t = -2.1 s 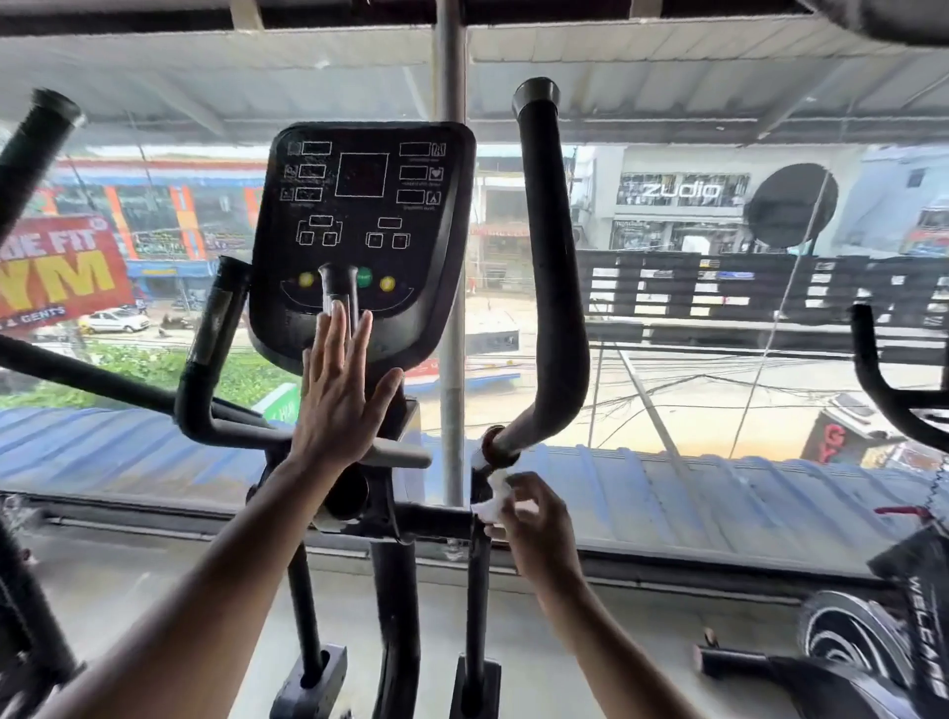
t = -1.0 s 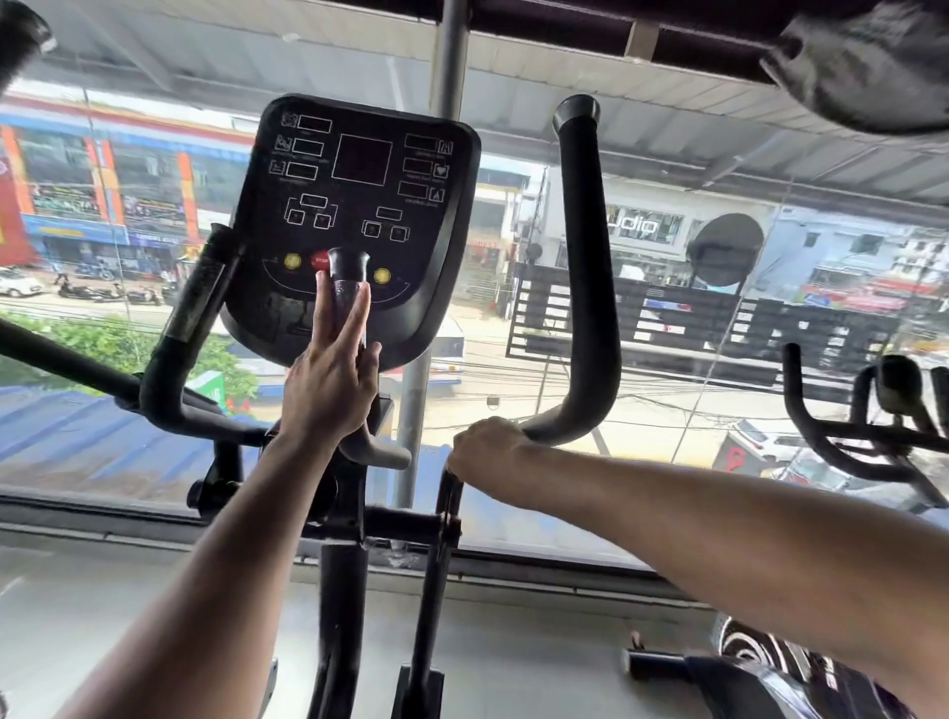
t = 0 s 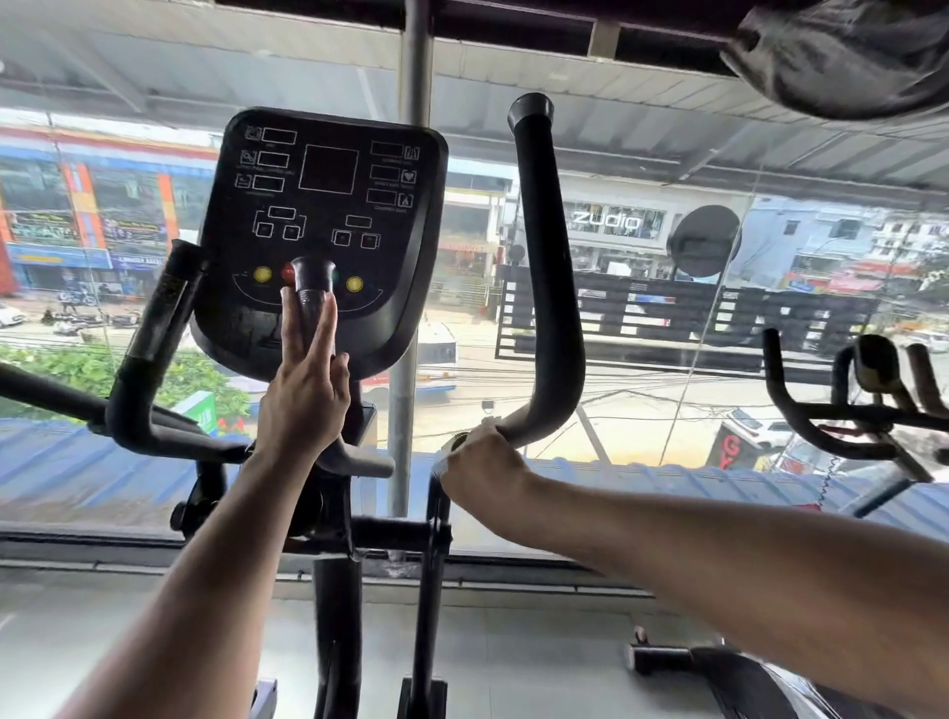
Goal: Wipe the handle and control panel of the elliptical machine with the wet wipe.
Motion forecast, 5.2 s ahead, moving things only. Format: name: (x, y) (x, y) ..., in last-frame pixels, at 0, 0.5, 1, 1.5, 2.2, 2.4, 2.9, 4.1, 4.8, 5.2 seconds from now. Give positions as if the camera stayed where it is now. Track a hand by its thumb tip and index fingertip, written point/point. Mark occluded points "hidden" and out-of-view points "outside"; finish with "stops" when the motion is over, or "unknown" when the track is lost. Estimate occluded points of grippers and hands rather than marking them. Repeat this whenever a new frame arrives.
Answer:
white wet wipe: (463, 445) (510, 408) (532, 386) (555, 317) (553, 244) (535, 202) (532, 119) (564, 230) (560, 244) hidden
left hand: (343, 358)/(331, 298) (341, 359)/(328, 299) (433, 371)/(400, 310) (574, 382)/(512, 318) (578, 309)/(555, 243) (573, 315)/(549, 254) (573, 317)/(544, 254) (567, 147)/(567, 124) (552, 145)/(554, 157) (567, 158)/(568, 154)
right hand: (483, 462)/(473, 456) (541, 425)/(559, 455) (560, 368)/(532, 364) (578, 318)/(551, 305) (574, 259)/(555, 245) (557, 203)/(536, 197) (552, 125)/(531, 140) (562, 211)/(548, 212) (543, 253)/(520, 253) (544, 287)/(522, 281)

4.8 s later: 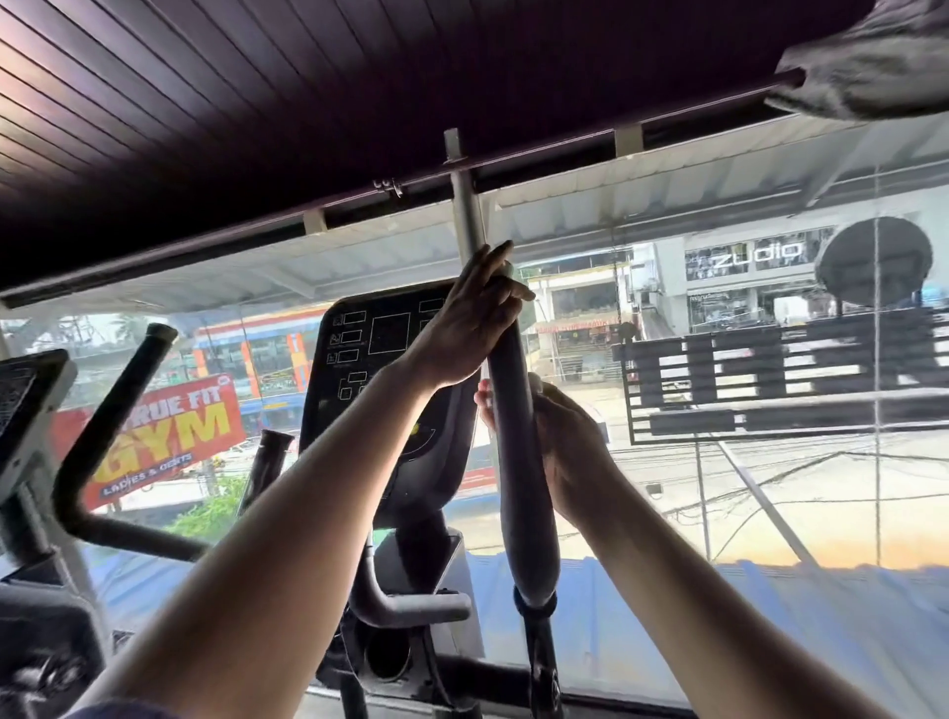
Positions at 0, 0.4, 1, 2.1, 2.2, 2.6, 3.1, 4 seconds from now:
white wet wipe: (532, 385) hidden hidden (567, 594) (573, 608) (485, 664) (393, 564) (363, 479)
left hand: (507, 297)/(524, 300) (521, 307)/(533, 295) (533, 355)/(539, 328) (503, 429)/(504, 369) (492, 457)/(494, 392) (371, 555)/(376, 492) (294, 514)/(276, 467) (281, 491)/(257, 441)
right hand: (514, 400)/(496, 400) (513, 435)/(499, 429) (526, 507)/(521, 496) (594, 617)/(574, 596) (600, 642)/(581, 615) (499, 695)/(485, 670) (399, 581)/(388, 555) (371, 484)/(363, 471)

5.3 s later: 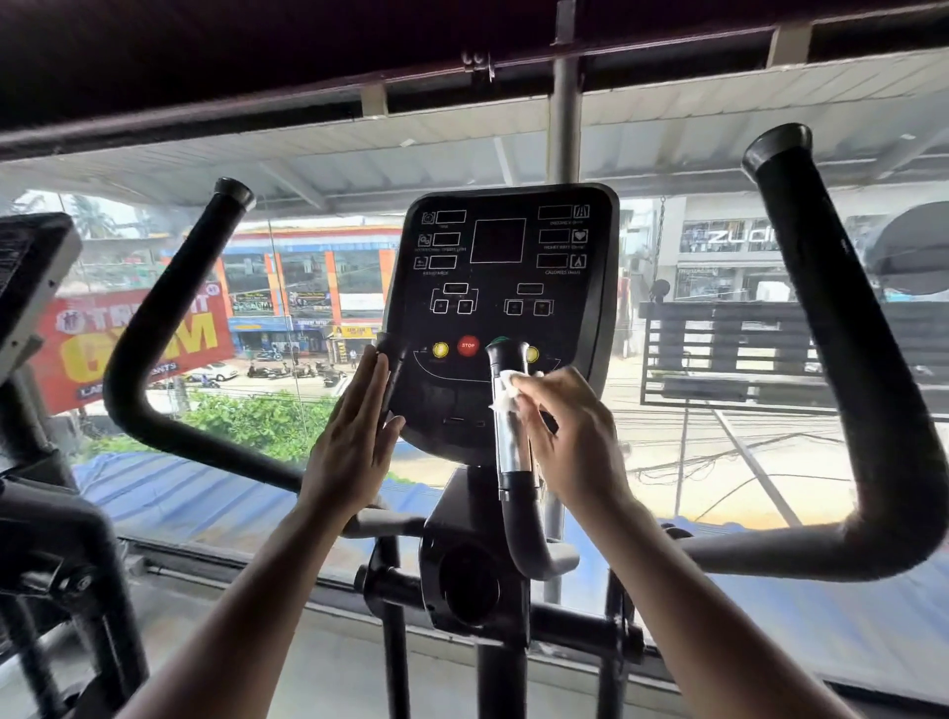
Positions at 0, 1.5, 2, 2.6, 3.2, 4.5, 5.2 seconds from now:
white wet wipe: (509, 391) (488, 379) (520, 370) (486, 395) (488, 404) (529, 357) (488, 365)
right hand: (526, 395)/(518, 376) (520, 384)/(493, 379) (530, 379)/(523, 366) (515, 397)/(495, 392) (507, 411)/(502, 428) (533, 362)/(512, 376) (492, 333)/(471, 353)

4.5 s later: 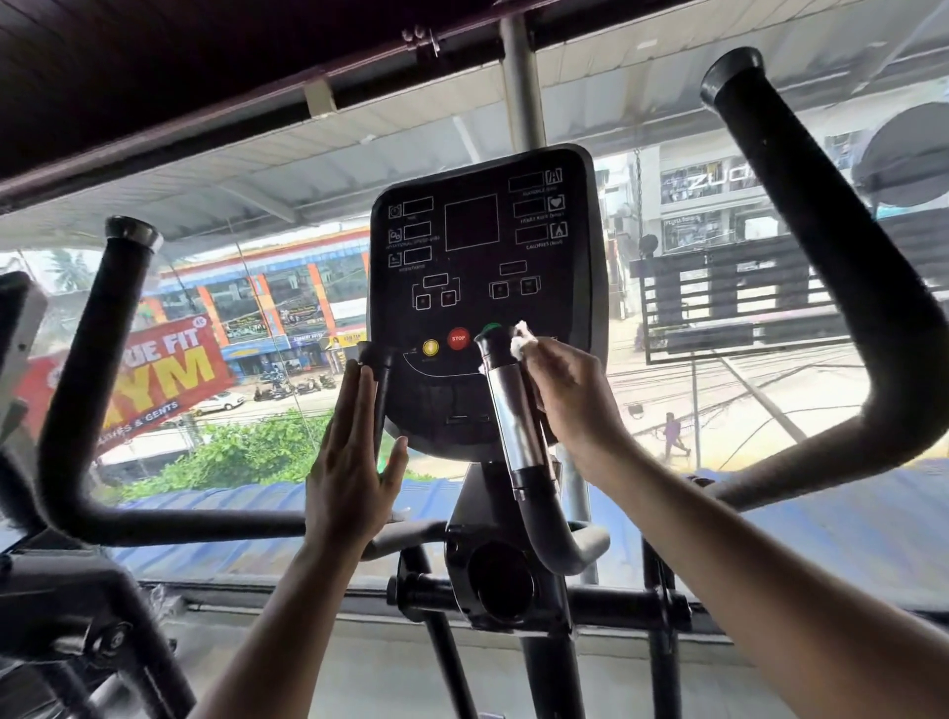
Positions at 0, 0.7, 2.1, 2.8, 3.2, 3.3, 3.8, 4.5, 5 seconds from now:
white wet wipe: (522, 341) (479, 357) (502, 382) (660, 521) (557, 521) (563, 546) (502, 585) (569, 556) (583, 554)
left hand: (401, 441)/(361, 371) (399, 444)/(361, 373) (401, 446)/(361, 371) (475, 423)/(443, 356) (548, 420)/(546, 391) (542, 421)/(544, 401) (531, 417)/(537, 415) (532, 416)/(536, 412) (532, 418)/(542, 406)
right hand: (527, 346)/(507, 365) (478, 322)/(459, 348) (519, 415)/(495, 387) (662, 516)/(651, 502) (575, 530)/(565, 517) (583, 552)/(573, 535) (521, 576)/(512, 577) (586, 553)/(572, 551) (586, 562)/(578, 539)

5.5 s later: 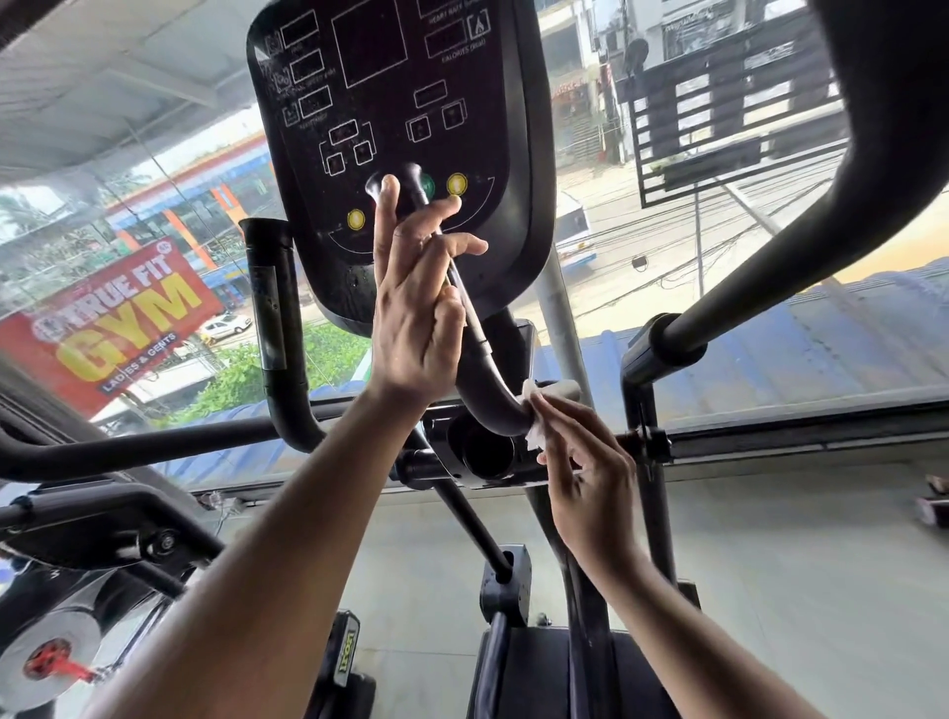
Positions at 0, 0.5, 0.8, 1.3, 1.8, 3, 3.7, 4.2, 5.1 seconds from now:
white wet wipe: (543, 408) (547, 407) (528, 387) (551, 381) (575, 381) (556, 375) (546, 387) (539, 398) (551, 383)
left hand: (450, 276)/(472, 249) (450, 276)/(475, 251) (449, 277)/(477, 253) (457, 276)/(470, 230) (469, 274)/(474, 229) (456, 283)/(480, 239) (456, 284)/(480, 238) (454, 285)/(479, 241) (480, 376)/(475, 368)
right hand: (549, 428)/(537, 396) (560, 424)/(545, 387) (554, 396)/(530, 374) (563, 389)/(544, 371) (577, 379)/(563, 376) (564, 381)/(550, 384) (554, 398)/(539, 385) (548, 413)/(531, 389) (577, 376)/(560, 385)

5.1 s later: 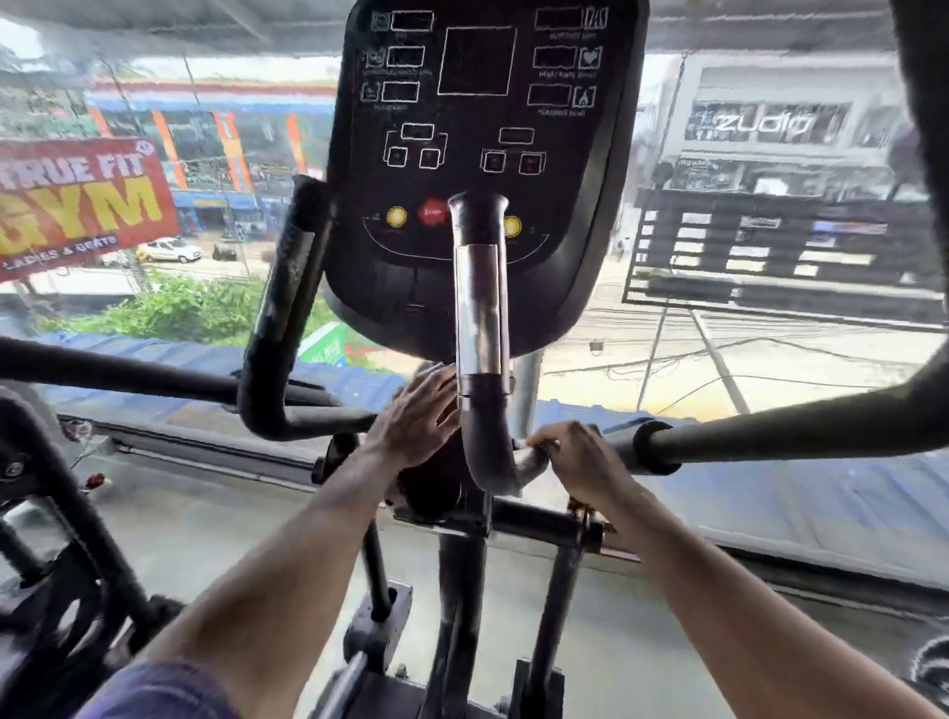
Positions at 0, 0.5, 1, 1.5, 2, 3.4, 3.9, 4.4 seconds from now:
white wet wipe: (522, 443) hidden hidden hidden (563, 477) (538, 479) (536, 481) (493, 496)
right hand: (549, 446)/(530, 448) (538, 446)/(537, 454) (554, 437)/(529, 452) (551, 447)/(518, 454) (565, 484)/(564, 468) (524, 475)/(532, 454) (514, 486)/(526, 462) (483, 497)/(500, 477)

